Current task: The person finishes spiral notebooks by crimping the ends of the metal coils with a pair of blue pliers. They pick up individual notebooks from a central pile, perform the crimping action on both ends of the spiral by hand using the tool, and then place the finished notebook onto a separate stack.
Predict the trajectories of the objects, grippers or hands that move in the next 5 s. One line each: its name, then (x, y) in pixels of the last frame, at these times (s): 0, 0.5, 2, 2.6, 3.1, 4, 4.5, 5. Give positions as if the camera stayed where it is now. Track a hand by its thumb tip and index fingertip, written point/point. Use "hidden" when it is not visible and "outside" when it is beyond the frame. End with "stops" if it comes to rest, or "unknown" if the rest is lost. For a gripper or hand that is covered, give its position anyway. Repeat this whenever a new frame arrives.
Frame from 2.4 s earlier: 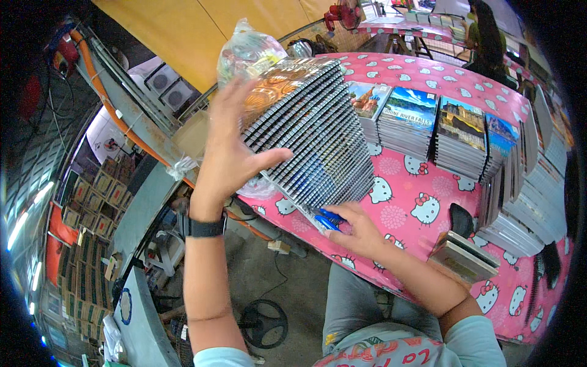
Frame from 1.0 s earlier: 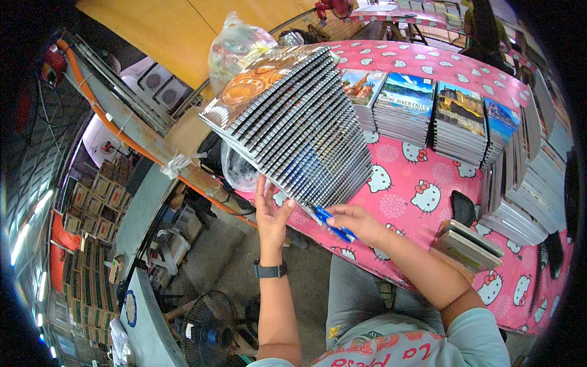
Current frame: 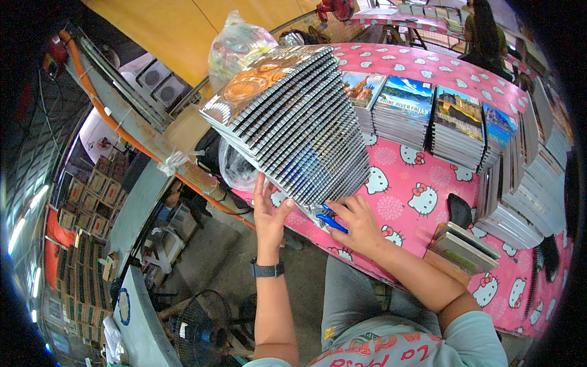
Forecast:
blue-handled pliers: (330, 220) (328, 218) (332, 221) (338, 231) stops
left hand: (293, 199)/(262, 175) (304, 208)/(262, 177) stops
right hand: (332, 229)/(330, 204) (334, 232)/(332, 206) (338, 236)/(338, 212) (338, 228)/(331, 229) (338, 229)/(333, 225) (342, 238)/(341, 213) (342, 235)/(341, 219) (346, 242)/(344, 218)

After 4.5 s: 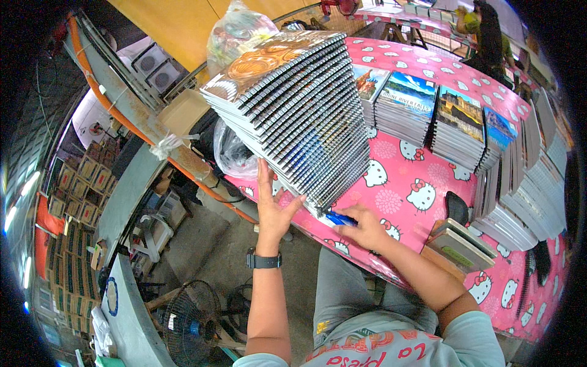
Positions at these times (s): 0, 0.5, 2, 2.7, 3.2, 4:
right hand: (339, 228)/(338, 211) (342, 235)/(341, 210) (342, 215)/(338, 219) (338, 224)/(334, 220) (340, 239)/(339, 215) (340, 219)/(338, 224)

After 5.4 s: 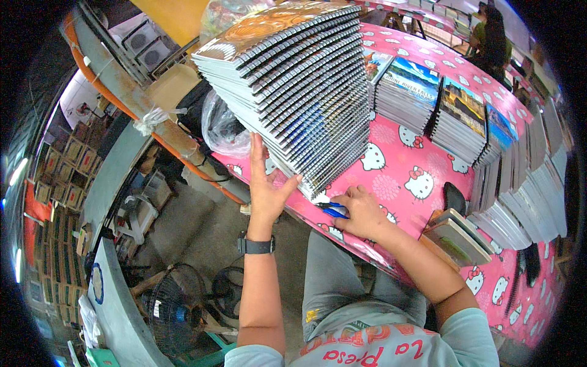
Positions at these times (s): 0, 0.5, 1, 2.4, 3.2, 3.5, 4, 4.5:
blue-handled pliers: (332, 209) (338, 207) (389, 216) (350, 181) (420, 196) (414, 194) (412, 191) (408, 189)
tall stack of spiral notebooks with orange-brown top cover: (297, 95) (297, 95) (299, 97) (295, 100) (373, 106) (377, 107) (375, 108) (353, 107)
left hand: (300, 178)/(256, 136) (298, 177)/(256, 136) (271, 159)/(272, 143) (276, 178)/(274, 158) (402, 211)/(381, 188) (324, 200)/(316, 188) (327, 194)/(317, 182) (320, 192)/(313, 187)
right hand: (335, 223)/(336, 202) (329, 208)/(332, 209) (386, 229)/(395, 209) (357, 161)/(348, 163) (428, 186)/(414, 186) (424, 184)/(409, 184) (416, 185)/(410, 182) (415, 182)/(405, 182)

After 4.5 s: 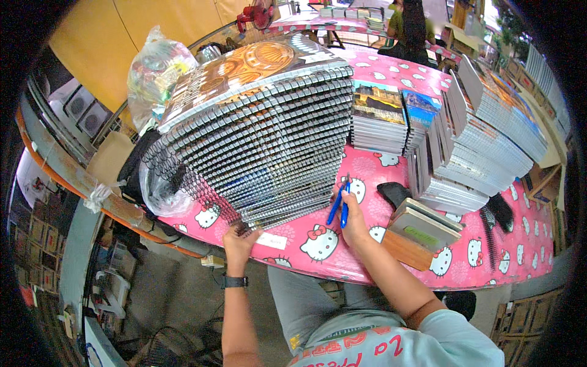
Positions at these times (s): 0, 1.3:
blue-handled pliers: (341, 201) (288, 136)
tall stack of spiral notebooks with orange-brown top cover: (268, 142) (272, 115)
left hand: (261, 229)/(253, 226) (225, 132)/(216, 119)
right hand: (345, 192)/(337, 195) (304, 158)/(306, 121)

